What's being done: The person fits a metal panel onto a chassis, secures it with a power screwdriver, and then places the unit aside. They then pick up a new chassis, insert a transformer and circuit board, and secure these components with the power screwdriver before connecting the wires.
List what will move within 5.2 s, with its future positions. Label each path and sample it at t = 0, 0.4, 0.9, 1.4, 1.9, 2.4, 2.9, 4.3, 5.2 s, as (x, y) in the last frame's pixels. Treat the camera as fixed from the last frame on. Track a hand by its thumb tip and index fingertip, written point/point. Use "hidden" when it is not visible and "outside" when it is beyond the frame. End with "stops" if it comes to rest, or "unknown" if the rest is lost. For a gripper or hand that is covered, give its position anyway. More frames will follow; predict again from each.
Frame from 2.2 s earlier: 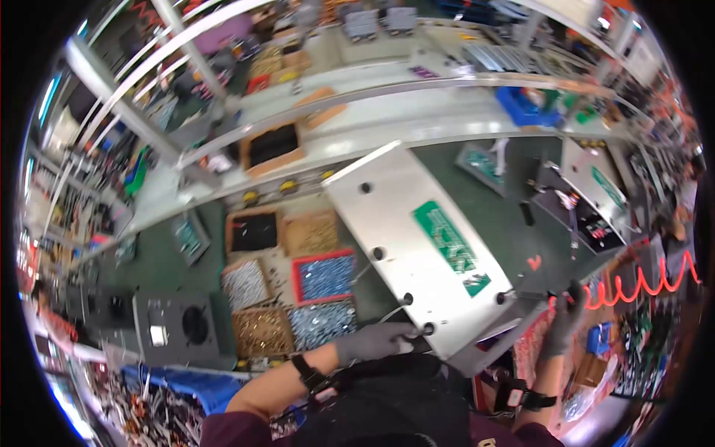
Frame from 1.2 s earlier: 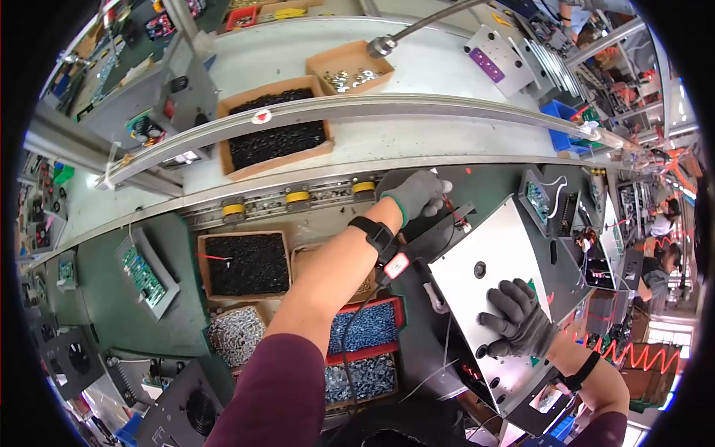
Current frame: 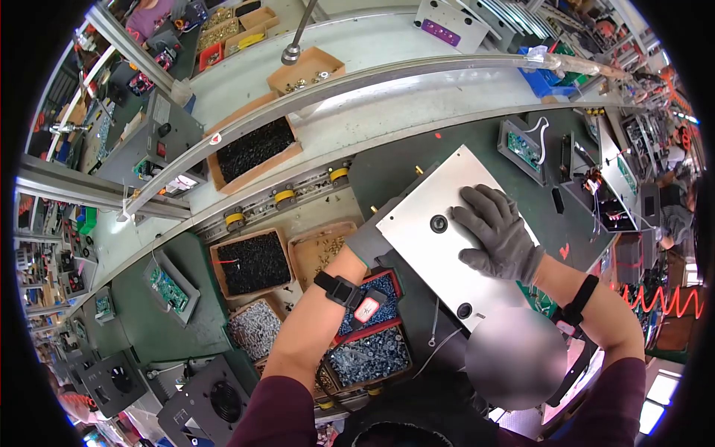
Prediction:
chassis with silver panel and green circuit board: (480, 263) (480, 264) (477, 266) (477, 268) (482, 269) (479, 259) (595, 203) stops
dark gray open chassis with fan and heat sinks: (201, 402) (201, 402) (201, 402) (201, 402) (201, 402) (201, 402) (201, 402) (201, 402) (239, 415)
left hand: (424, 224)/(433, 202) (425, 226)/(436, 195) (416, 211)/(429, 191) (427, 216)/(440, 202) (423, 209)/(436, 187) (388, 217)/(395, 201) (375, 350)/(374, 340) (349, 363)/(339, 359) (301, 395)/(287, 396)
right hand: (462, 257)/(458, 209) (462, 255)/(457, 209) (462, 251)/(454, 207) (461, 252)/(454, 208) (459, 251)/(454, 208) (464, 250)/(457, 204) (650, 210)/(648, 173) (637, 265)/(642, 253) (475, 220)/(473, 215)

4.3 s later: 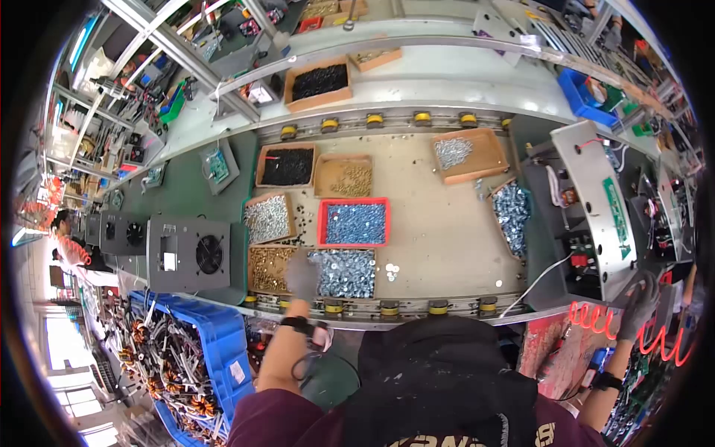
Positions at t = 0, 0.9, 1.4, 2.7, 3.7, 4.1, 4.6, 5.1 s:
dark gray open chassis with fan and heat sinks: (190, 254) (211, 260) (289, 263) (456, 262) stops
thin red wire with white connector: hidden hidden hidden (253, 159) (288, 192) stops
short green wire with ring terminals: hidden hidden hidden hidden (339, 209) (343, 198) (350, 181) (342, 256)
left hand: (320, 262)/(314, 256) (269, 279)/(258, 278) (379, 316)/(374, 313) (244, 187)/(243, 191) (314, 209)/(315, 205) (357, 198)/(353, 194) (346, 194)/(349, 187) (342, 262)/(339, 249)
right hand: (640, 284)/(648, 273) (486, 202)/(485, 199) (455, 236)/(451, 228) (452, 350)/(468, 339) (384, 303)/(386, 282) (426, 343)/(436, 326) (425, 296)/(435, 276) (349, 252)/(343, 244)

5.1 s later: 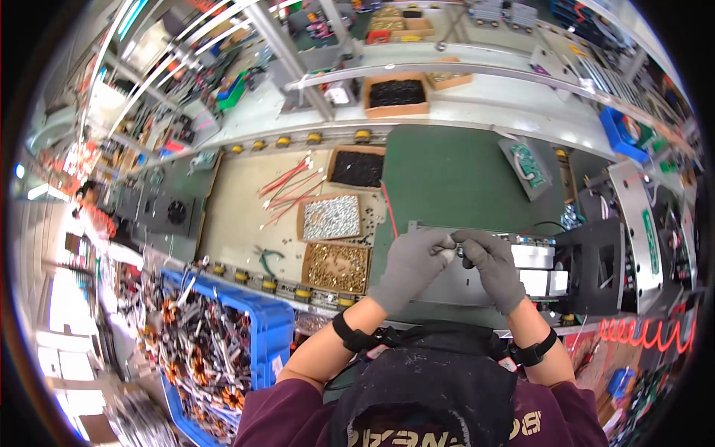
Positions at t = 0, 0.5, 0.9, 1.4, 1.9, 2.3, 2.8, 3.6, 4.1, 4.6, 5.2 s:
copper toroidal transformer with leads: hidden hidden (167, 365) (172, 338) (191, 230) (265, 164) (284, 179) (338, 161) (382, 176) (379, 182) (376, 169)
short green wire with ring terminals: (456, 248) (399, 233) (362, 222) (328, 215) (353, 212) hidden hidden hidden hidden hidden hidden
left hand: (450, 255)/(449, 243) (301, 245)/(288, 230) (189, 358)/(183, 364) (179, 342)/(165, 339) (183, 229)/(171, 215) (254, 148)/(263, 139) (272, 169)/(274, 165) (329, 148)/(328, 143) (378, 161)/(369, 156) (373, 168)/(371, 163) (371, 157)/(363, 153)
right hand: (467, 244)/(456, 238) (414, 246)/(408, 231) (380, 220)/(378, 208) (339, 214)/(341, 199) (371, 219)/(367, 207) (453, 218)/(442, 212) (437, 189)/(422, 182) (439, 247)/(442, 238) (450, 269)/(456, 262) (456, 274)/(465, 266) (452, 272)/(458, 255)

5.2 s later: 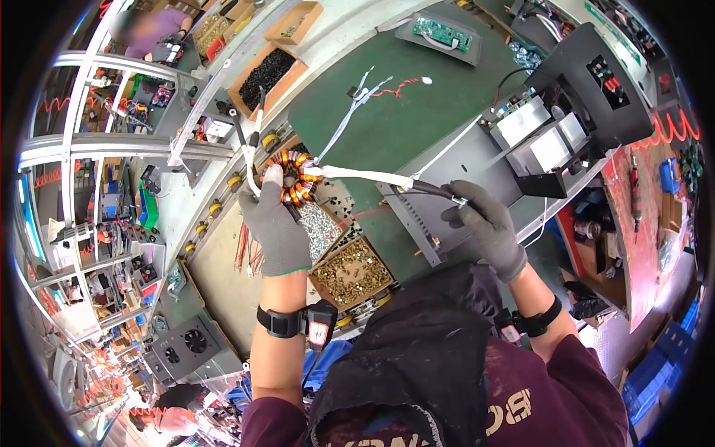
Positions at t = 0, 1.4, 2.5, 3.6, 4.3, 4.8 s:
copper toroidal transformer with leads: (290, 179) (362, 257) (366, 261) (367, 264) (482, 271) (513, 190)
left hand: (276, 170)/(267, 170) (362, 249)/(336, 242) (366, 255)/(340, 248) (369, 262)/(342, 253) (469, 310)/(467, 302) (453, 261)/(455, 250)
right hand: (464, 212)/(455, 188) (472, 263)/(469, 262) (472, 264)/(468, 262) (465, 257)/(467, 257) (510, 264)/(486, 236) (514, 214)/(512, 205)

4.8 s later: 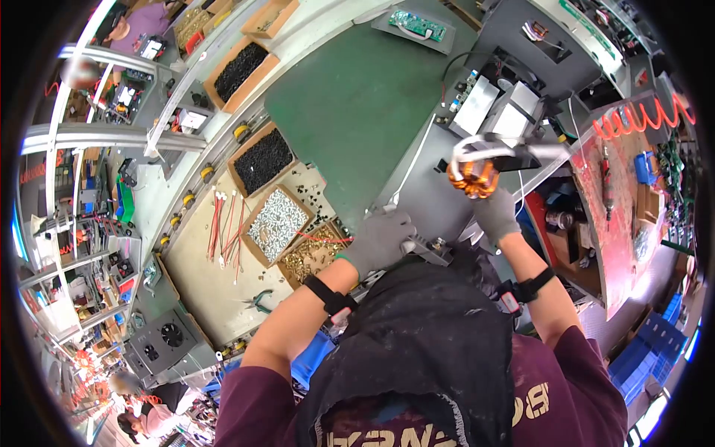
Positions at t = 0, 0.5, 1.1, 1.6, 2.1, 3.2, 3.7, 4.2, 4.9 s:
dark gray open chassis with fan and heat sinks: (486, 132) (498, 133) (498, 133) (498, 133) (494, 120) (431, 101) (419, 104) stops
copper toroidal transformer with leads: (473, 175) (475, 186) (477, 183) (474, 187) (464, 176) (405, 155) stops
red and black power screwdriver: (607, 184) (607, 184) (607, 184) (607, 184) (607, 184) (607, 184) (607, 184) (607, 184) (599, 196)
left hand: (411, 243)/(412, 232) (475, 180)/(480, 168) (474, 177)/(474, 170) (472, 177)/(471, 170) (456, 171)/(457, 162) (309, 211)/(308, 206) (280, 230)/(281, 227) (252, 236)/(251, 232) (239, 238)/(240, 233)
right hand: (473, 198)/(471, 189) (480, 199)/(485, 190) (483, 225)/(475, 232) (574, 172)/(565, 156) (547, 101)/(541, 91) (429, 15)/(432, 0) (538, 132)/(542, 113) (608, 193)/(607, 180) (594, 200)/(596, 183)

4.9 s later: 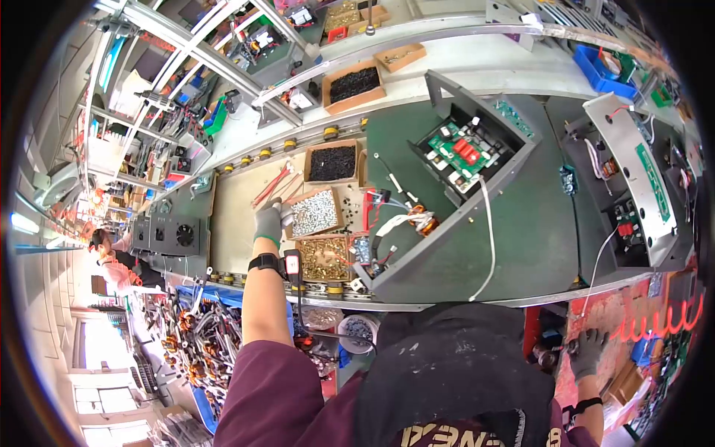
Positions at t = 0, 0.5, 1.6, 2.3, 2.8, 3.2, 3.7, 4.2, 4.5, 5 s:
red and black power screwdriver: (577, 349) (492, 329) (452, 288) (456, 280) (456, 273) (458, 276) stops
left hand: (281, 204)/(284, 202) (300, 190)/(306, 188) (317, 154)/(343, 159) (420, 220)/(430, 212) (417, 215)/(427, 208) (416, 223)/(423, 216) (415, 219)/(424, 212) stops
right hand: (571, 350)/(581, 336) (465, 349)/(501, 315) (430, 314)/(455, 290) (436, 305)/(464, 282) (439, 297)/(465, 272) (444, 302)/(467, 274) (443, 300)/(468, 274) (450, 301)/(470, 275) (453, 297)/(472, 273) (449, 298)/(477, 270)

